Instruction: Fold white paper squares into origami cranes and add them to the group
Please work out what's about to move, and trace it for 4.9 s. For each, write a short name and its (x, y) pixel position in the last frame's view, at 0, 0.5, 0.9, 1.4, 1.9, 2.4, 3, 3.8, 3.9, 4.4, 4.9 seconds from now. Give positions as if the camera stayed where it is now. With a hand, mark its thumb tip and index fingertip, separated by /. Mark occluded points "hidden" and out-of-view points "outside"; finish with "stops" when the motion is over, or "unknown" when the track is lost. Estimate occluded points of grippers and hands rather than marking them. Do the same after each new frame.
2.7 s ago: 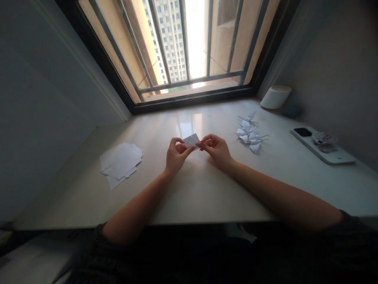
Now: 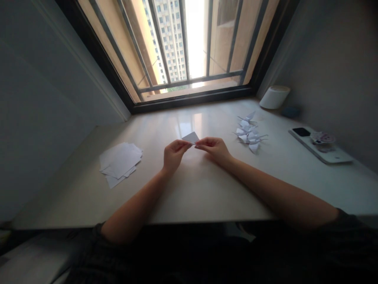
left hand: (192, 145)/(190, 145) (191, 144)/(187, 144) (190, 144)/(187, 145) (191, 145)/(187, 145) (190, 143)/(186, 145) (191, 144)/(184, 143) (193, 147)/(181, 139) (194, 147)/(186, 140) stops

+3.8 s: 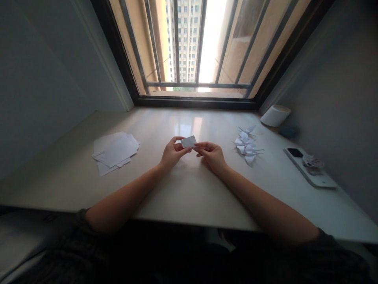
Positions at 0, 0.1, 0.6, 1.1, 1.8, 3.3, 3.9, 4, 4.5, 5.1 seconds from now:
folded white origami paper: (188, 142) (189, 142) (191, 140) (192, 140) (190, 146) (196, 142) stops
left hand: (192, 149)/(186, 141) (192, 148)/(186, 141) (192, 146)/(188, 140) (191, 145)/(186, 139) (185, 146)/(186, 136) (192, 147)/(191, 142) stops
right hand: (196, 149)/(196, 146) (196, 148)/(196, 145) (198, 145)/(198, 143) (197, 147)/(199, 144) (199, 145)/(201, 138) (198, 146)/(198, 146) stops

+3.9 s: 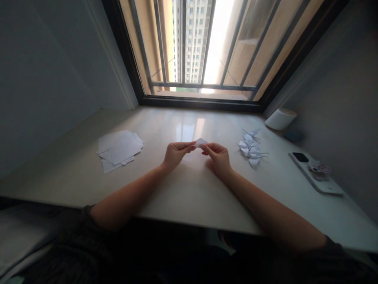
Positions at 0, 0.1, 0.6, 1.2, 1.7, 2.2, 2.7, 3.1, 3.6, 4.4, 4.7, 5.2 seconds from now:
left hand: (196, 147)/(195, 141) (196, 146)/(194, 141) (195, 146)/(192, 138) (194, 145)/(192, 138) (195, 145)/(194, 139) (195, 145)/(194, 139) (195, 145)/(193, 138) (196, 147)/(192, 135) (197, 148)/(195, 151) (198, 149)/(199, 150) stops
right hand: (202, 146)/(202, 147) (202, 146)/(202, 147) (201, 147)/(202, 147) (202, 146)/(203, 147) (201, 146)/(203, 148) (202, 146)/(203, 148) (201, 146)/(204, 146) (203, 146)/(208, 148) (202, 147)/(208, 148) (204, 144)/(211, 146) (204, 145)/(209, 146) (200, 151)/(206, 143)

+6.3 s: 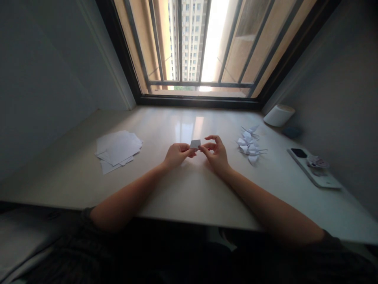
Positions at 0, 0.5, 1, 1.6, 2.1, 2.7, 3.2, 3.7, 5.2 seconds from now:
left hand: (198, 149)/(196, 153) (196, 151)/(196, 154) (199, 154)/(197, 153) (194, 144)/(192, 152) (195, 145)/(194, 153) (194, 146)/(194, 153) (190, 142)/(190, 151) (196, 148)/(193, 137) (196, 148)/(193, 137)
right hand: (199, 147)/(206, 140) (200, 147)/(206, 141) (202, 145)/(200, 143) (196, 150)/(197, 144) (199, 147)/(198, 143) (200, 146)/(198, 146) (194, 154)/(194, 146) (198, 148)/(198, 146) (197, 151)/(196, 151)

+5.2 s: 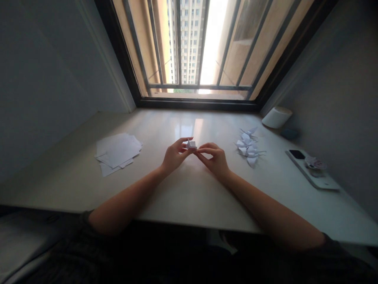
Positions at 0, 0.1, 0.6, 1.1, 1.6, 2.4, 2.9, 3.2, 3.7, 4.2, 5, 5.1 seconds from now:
folded white origami paper: (191, 145) (191, 145) (193, 146) (191, 147) (193, 149) (192, 149) (192, 152) (193, 153) (198, 155) (196, 153) (194, 150) (193, 149)
left hand: (195, 150)/(193, 139) (195, 150)/(193, 140) (195, 150)/(194, 141) (196, 151)/(195, 142) (195, 149)/(193, 147) (186, 138)/(192, 141) (189, 139)/(195, 143) (192, 144)/(197, 143) (201, 157)/(203, 151) (198, 157)/(200, 144) (195, 153)/(197, 139) (194, 151)/(195, 137)
right hand: (196, 154)/(195, 153) (196, 153)/(196, 152) (196, 152)/(198, 153) (195, 154)/(197, 155) (199, 150)/(199, 151) (200, 152)/(198, 150) (198, 154)/(195, 151) (198, 154)/(195, 149) (200, 153)/(196, 150) (200, 151)/(197, 148) (203, 149)/(206, 151) (200, 151)/(204, 150)

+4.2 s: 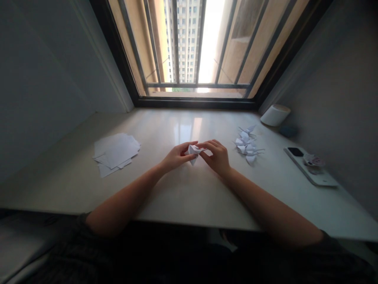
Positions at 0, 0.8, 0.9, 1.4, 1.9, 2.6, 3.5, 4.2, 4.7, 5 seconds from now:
folded white origami paper: (194, 152) (192, 149) (191, 148) (189, 147) (189, 149) (189, 149) (191, 148) (195, 149) stops
left hand: (197, 156)/(199, 143) (194, 152)/(195, 138) (192, 150)/(193, 136) (191, 151)/(193, 136) (190, 149)/(192, 139) (188, 148)/(191, 138) (193, 149)/(193, 139) (194, 154)/(197, 139) (194, 151)/(195, 145) (194, 150)/(194, 144)
right hand: (199, 150)/(196, 147) (201, 148)/(205, 150) (199, 150)/(203, 149) (196, 152)/(193, 145) (196, 152)/(193, 146) (197, 150)/(193, 146) (196, 151)/(194, 140) (197, 149)/(196, 144) (197, 150)/(196, 141) (196, 151)/(192, 144)

